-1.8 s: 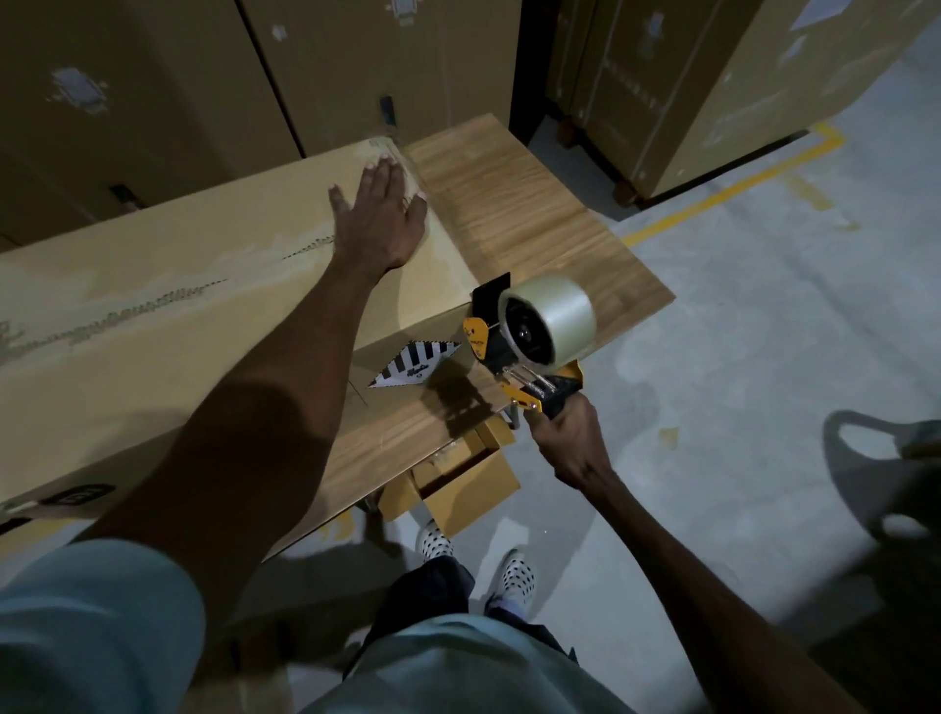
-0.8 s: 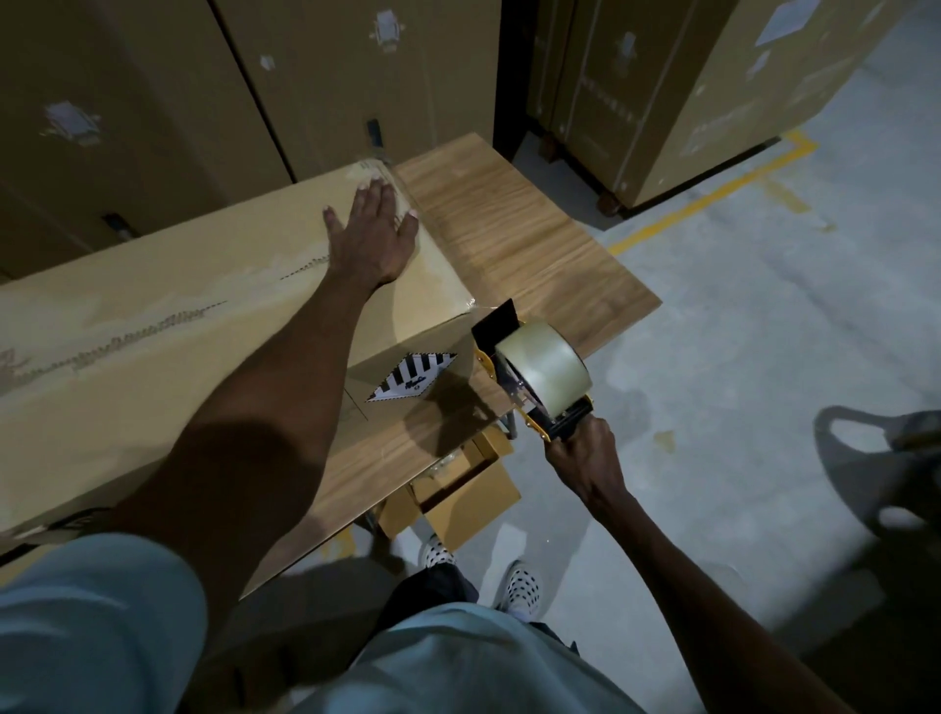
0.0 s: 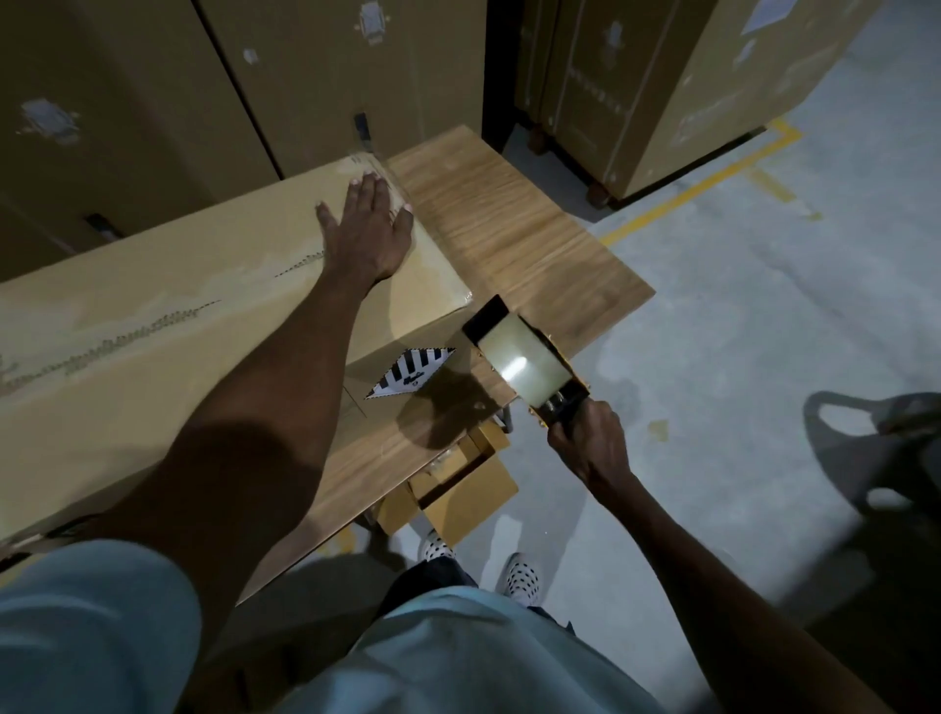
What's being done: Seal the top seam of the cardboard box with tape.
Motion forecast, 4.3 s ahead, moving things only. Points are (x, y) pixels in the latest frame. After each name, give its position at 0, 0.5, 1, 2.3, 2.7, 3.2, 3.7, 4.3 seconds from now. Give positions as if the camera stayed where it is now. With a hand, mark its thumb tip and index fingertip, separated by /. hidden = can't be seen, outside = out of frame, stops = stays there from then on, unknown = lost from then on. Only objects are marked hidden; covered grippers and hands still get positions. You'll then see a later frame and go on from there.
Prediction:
long cardboard box with striped label: (198, 331) (202, 336) (211, 337) (223, 338) (211, 346) (235, 258) (252, 224) (254, 233)
yellow and black tape dispenser: (529, 368) (558, 417) (591, 261) (520, 235) stops
left hand: (405, 209)/(375, 181) (401, 212)/(372, 185) (407, 209)/(375, 182) (409, 238)/(369, 212) (413, 297)/(360, 275) (332, 296)/(327, 256) (350, 337)/(321, 281) (374, 360)/(321, 283)
right hand: (563, 425)/(571, 426) (574, 468)/(585, 472) (562, 316)/(565, 314) (522, 260)/(551, 266) (393, 215)/(384, 198) (370, 265)/(370, 221) (360, 292)/(352, 245) (368, 324)/(355, 255)

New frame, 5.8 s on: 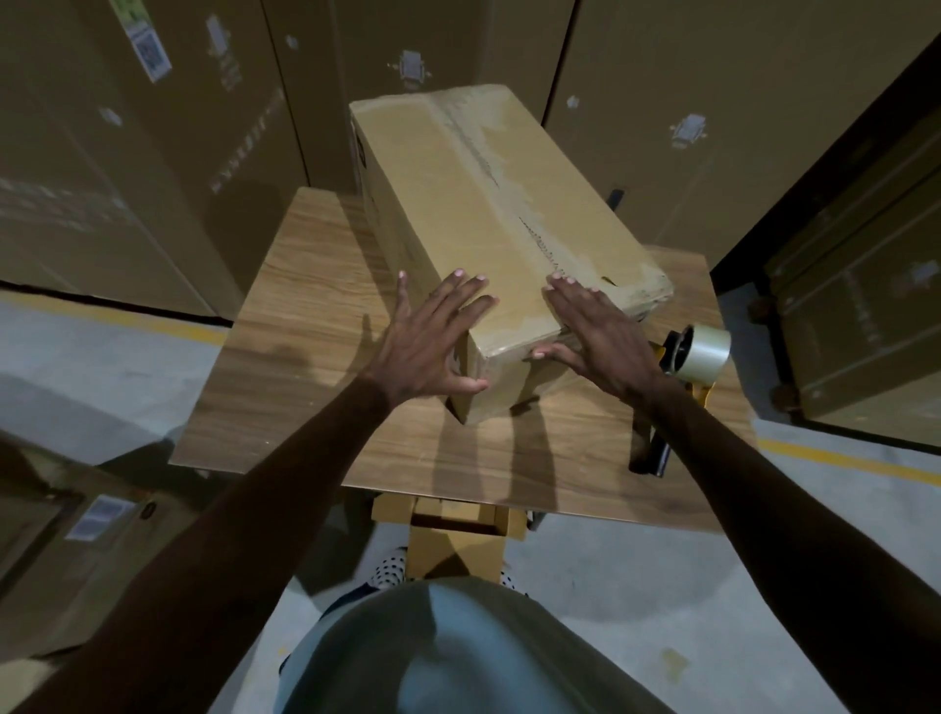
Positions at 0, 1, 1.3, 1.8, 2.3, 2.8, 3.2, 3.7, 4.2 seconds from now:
long cardboard box with striped label: (488, 231) (508, 232) (512, 234) (518, 240) (518, 240) (485, 237) (470, 235) stops
left hand: (490, 385)/(488, 293) (490, 341)/(473, 272) (543, 332)/(503, 269) (543, 326)/(489, 261) (557, 346)/(513, 267) (475, 332)/(462, 255) (483, 345)/(480, 276) (479, 351)/(469, 266) (483, 356)/(467, 274)
right hand: (535, 351)/(551, 290) (548, 347)/(564, 272) (564, 330)/(581, 272) (563, 322)/(581, 280) (573, 331)/(589, 280) (530, 338)/(520, 297) (517, 348)/(506, 303) (514, 377)/(499, 301) (506, 349)/(493, 302)

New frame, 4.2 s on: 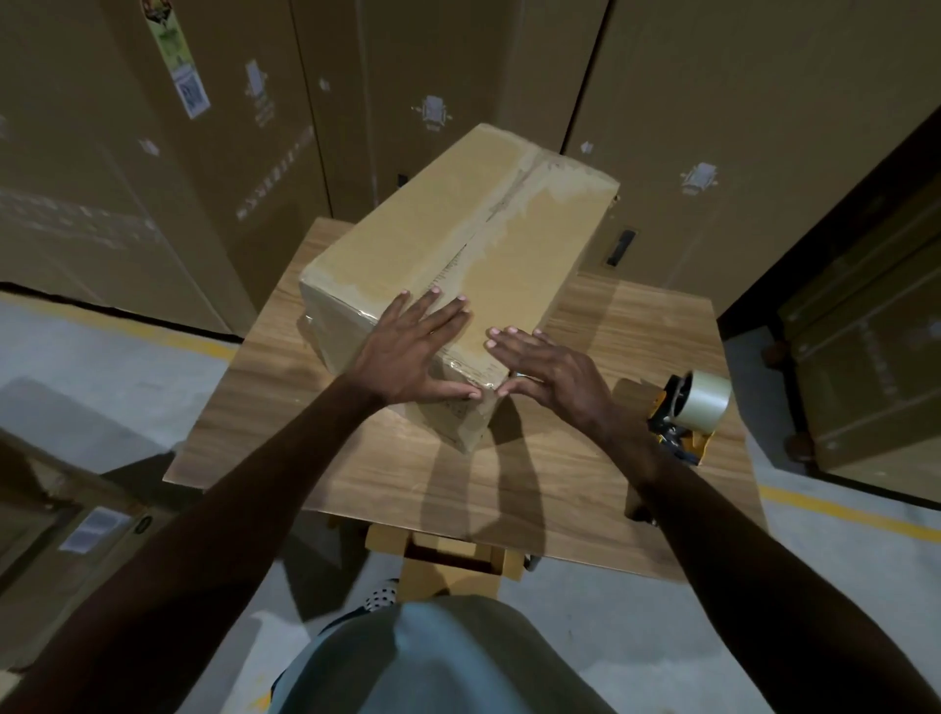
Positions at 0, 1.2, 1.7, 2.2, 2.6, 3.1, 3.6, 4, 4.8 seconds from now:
long cardboard box with striped label: (465, 271) (470, 284) (459, 293) (474, 288) (495, 295) (487, 309) (460, 294) (426, 265) (426, 237)
left hand: (475, 393)/(466, 312) (434, 360)/(412, 273) (467, 341)/(429, 311) (510, 390)/(459, 327) (479, 416)/(462, 340) (491, 363)/(458, 326) (466, 315)/(453, 273) (343, 257)/(335, 218) (376, 288)/(362, 237)
right hand: (500, 387)/(489, 340) (512, 392)/(522, 339) (517, 385)/(538, 327) (535, 370)/(544, 306) (563, 366)/(549, 308) (497, 364)/(520, 309) (525, 307)/(552, 264) (410, 301)/(461, 267) (463, 285)/(490, 260)

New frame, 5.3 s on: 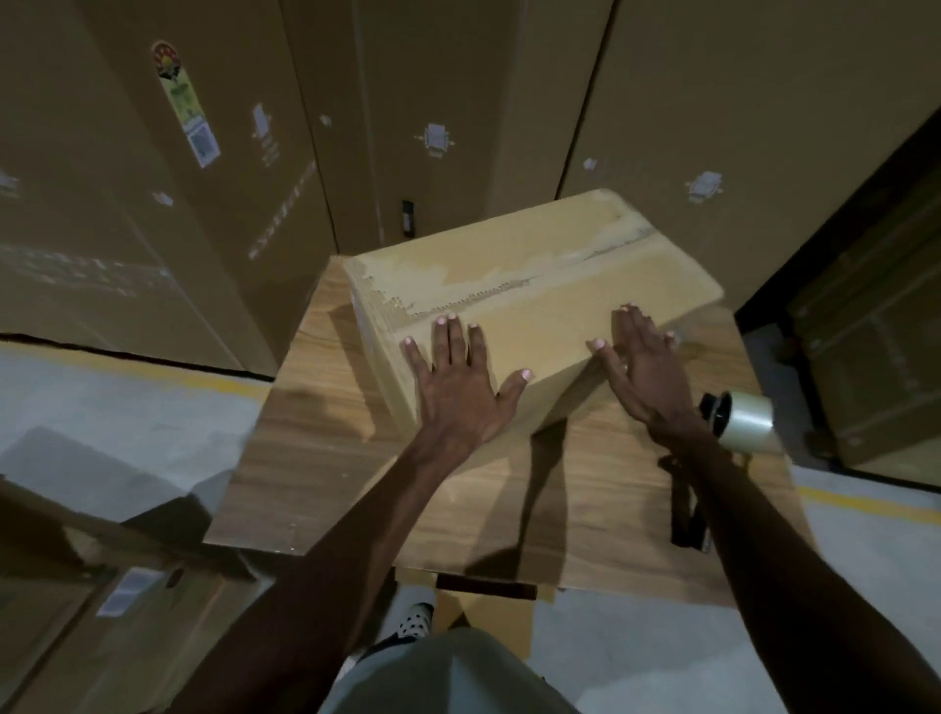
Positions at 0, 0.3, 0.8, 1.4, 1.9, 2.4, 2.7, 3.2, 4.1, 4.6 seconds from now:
long cardboard box with striped label: (529, 312) (518, 313) (512, 324) stops
yellow and black tape dispenser: (728, 442) (728, 442) (723, 445) (846, 416) (859, 398) (855, 388) (859, 380) (833, 362) (467, 309) (426, 330)
left hand: (525, 369)/(470, 321) (599, 387)/(557, 328) (663, 443)/(642, 387) (697, 417)/(683, 373) (716, 398)/(698, 354) (704, 373)/(684, 358) (718, 374)/(725, 360) (683, 364)/(671, 362) (395, 264)/(383, 238) (346, 237)/(323, 220)
right hand: (598, 341)/(620, 314) (734, 449)/(732, 463) (677, 474)/(680, 477) (786, 458)/(793, 476) (796, 441)/(801, 463) (798, 434)/(803, 454) (803, 427)/(808, 448) (786, 422)/(794, 441) (453, 382)/(449, 393) (415, 404)/(417, 413)

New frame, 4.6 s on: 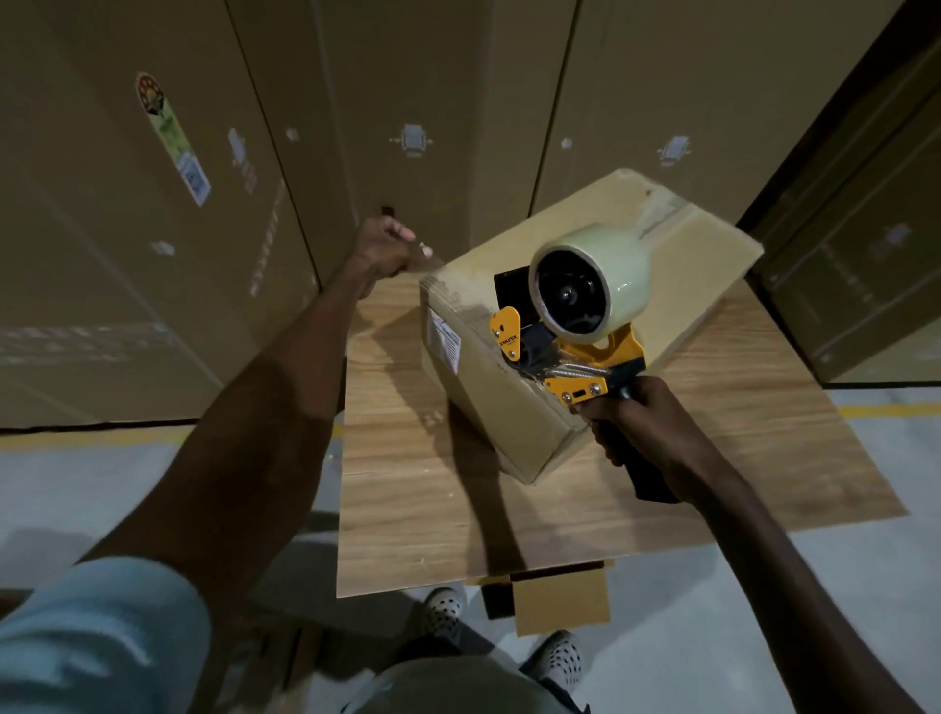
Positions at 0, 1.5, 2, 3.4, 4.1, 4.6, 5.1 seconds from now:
long cardboard box with striped label: (581, 302) (593, 299) (587, 300) (593, 310) (618, 336) (630, 332) (622, 332)
yellow and black tape dispenser: (576, 336) (625, 392) (654, 435) (703, 539) (827, 370) (758, 411) (769, 415)
left hand: (427, 257)/(408, 243) (477, 302)/(470, 271) (504, 324)/(496, 291) (537, 338)/(519, 308) (631, 387)/(606, 341) stops
right hand: (585, 410)/(585, 418) (632, 465)/(638, 478) (661, 505)/(668, 518) (687, 595)/(706, 617) (782, 412)/(799, 426) (732, 448)/(732, 462) (772, 427)/(798, 419)

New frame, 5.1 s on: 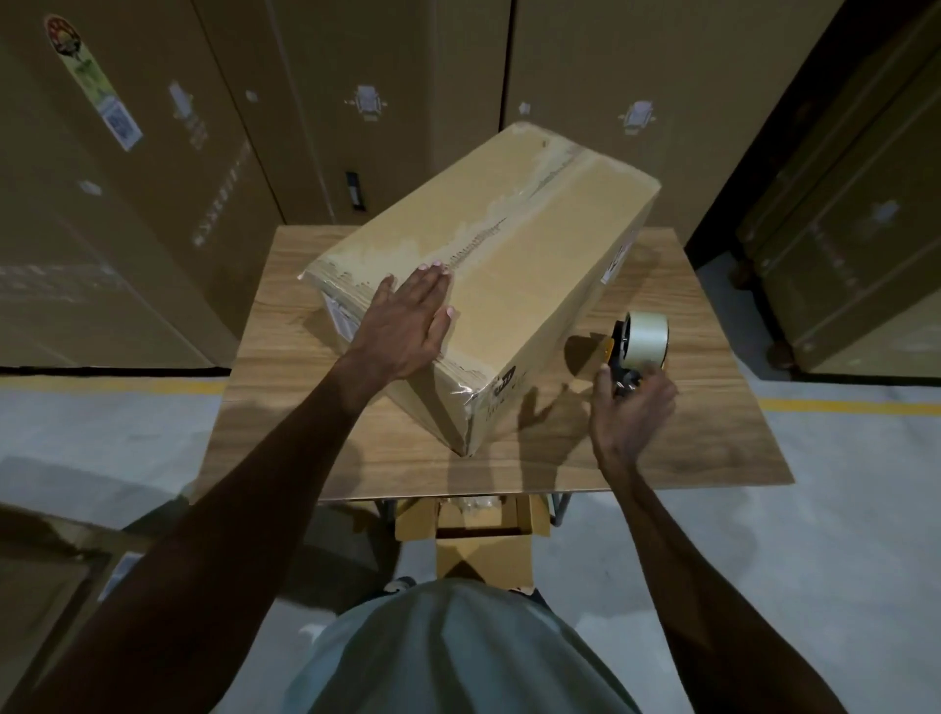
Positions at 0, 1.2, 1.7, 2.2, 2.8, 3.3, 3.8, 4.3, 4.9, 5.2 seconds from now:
long cardboard box with striped label: (485, 272) (479, 268) (468, 269) (457, 270) (454, 264) (418, 265) (400, 273) stops
left hand: (447, 310)/(442, 273) (426, 306)/(426, 272) (426, 308)/(426, 272) (426, 309)/(426, 273) (428, 309)/(420, 273) (401, 369)/(403, 291) (419, 374)/(408, 302) (388, 365)/(375, 298) (379, 364)/(369, 299) (415, 367)/(391, 309)
right hand: (602, 364)/(642, 361) (454, 391)/(454, 329) (449, 388)/(459, 331) (458, 387)/(459, 328) (444, 388)/(461, 328) (446, 375)/(456, 325) (464, 378)/(468, 323) (423, 371)/(444, 320) (418, 365)/(442, 303) (440, 363)/(457, 292)

